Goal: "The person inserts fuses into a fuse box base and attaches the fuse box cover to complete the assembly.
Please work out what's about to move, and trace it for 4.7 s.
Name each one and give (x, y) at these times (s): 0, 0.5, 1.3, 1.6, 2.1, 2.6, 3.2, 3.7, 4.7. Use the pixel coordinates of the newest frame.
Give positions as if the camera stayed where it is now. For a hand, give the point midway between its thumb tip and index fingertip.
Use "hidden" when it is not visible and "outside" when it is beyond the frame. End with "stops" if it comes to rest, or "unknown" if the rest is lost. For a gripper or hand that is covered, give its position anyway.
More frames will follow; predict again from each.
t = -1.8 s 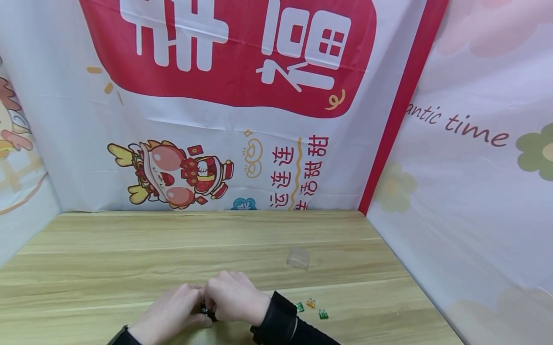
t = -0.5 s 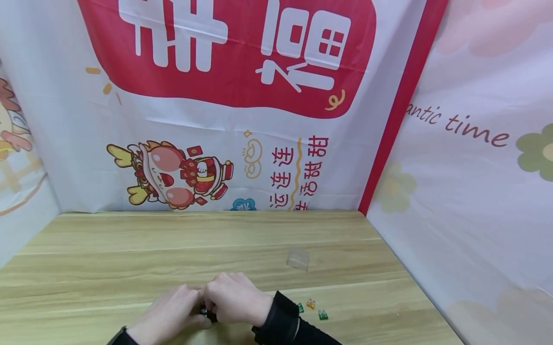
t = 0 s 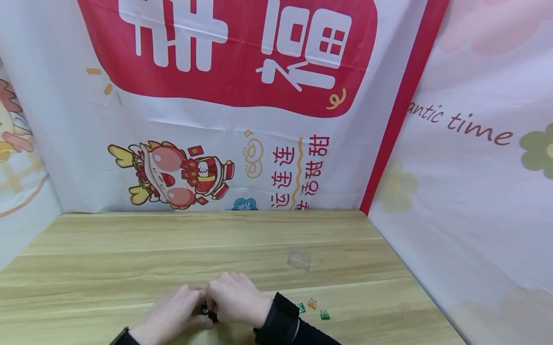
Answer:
black fuse box base: (211, 311) (211, 311) (210, 312) (211, 312) (210, 312) (211, 312) (218, 304) (222, 302) (222, 302)
right hand: (213, 306) (212, 306) (216, 307) (217, 305) (214, 306) (212, 308) (224, 297) (237, 286) (285, 288)

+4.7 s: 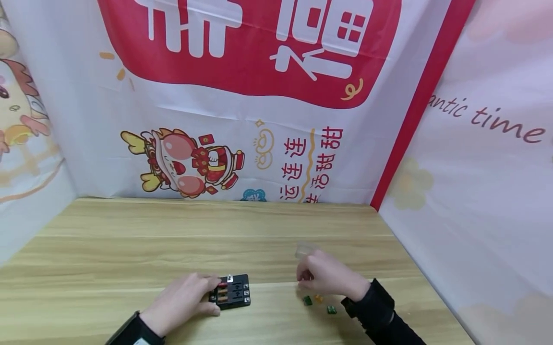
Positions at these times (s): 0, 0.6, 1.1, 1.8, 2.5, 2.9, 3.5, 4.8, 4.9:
green blade fuse: (308, 301) (308, 301) (308, 302) (308, 302) (306, 301) (304, 299) (305, 299) (298, 278) (296, 276)
right hand: (293, 282) (300, 290) (301, 294) (301, 298) (302, 299) (301, 297) (302, 298) (294, 280) (292, 277)

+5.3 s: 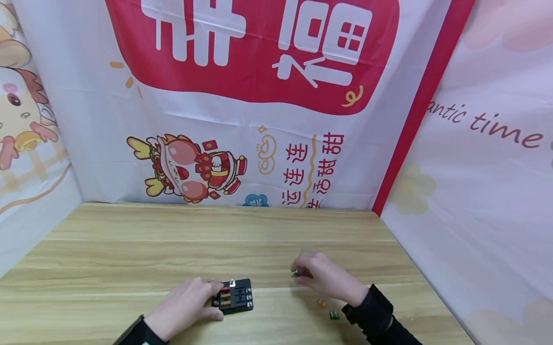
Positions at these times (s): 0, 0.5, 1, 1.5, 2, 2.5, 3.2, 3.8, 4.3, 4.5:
green blade fuse: (295, 274) (293, 278) (292, 275) (289, 279) (281, 277) (260, 276) (239, 280) (237, 282) stops
right hand: (289, 277) (287, 279) (288, 275) (285, 278) (275, 278) (256, 276) (237, 279) (235, 280) (233, 284) (233, 285)

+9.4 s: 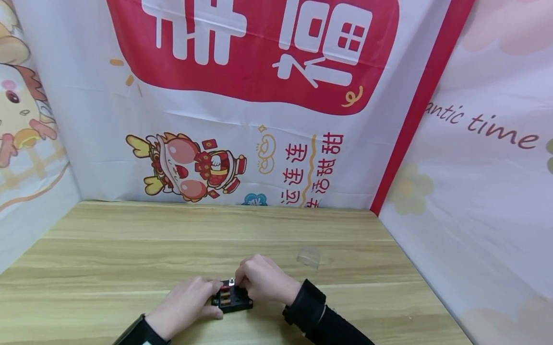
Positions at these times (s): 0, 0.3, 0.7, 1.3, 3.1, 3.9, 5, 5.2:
right hand: (238, 283) (236, 284) (237, 284) (239, 285) (242, 276) (300, 278) (315, 301) (315, 300)

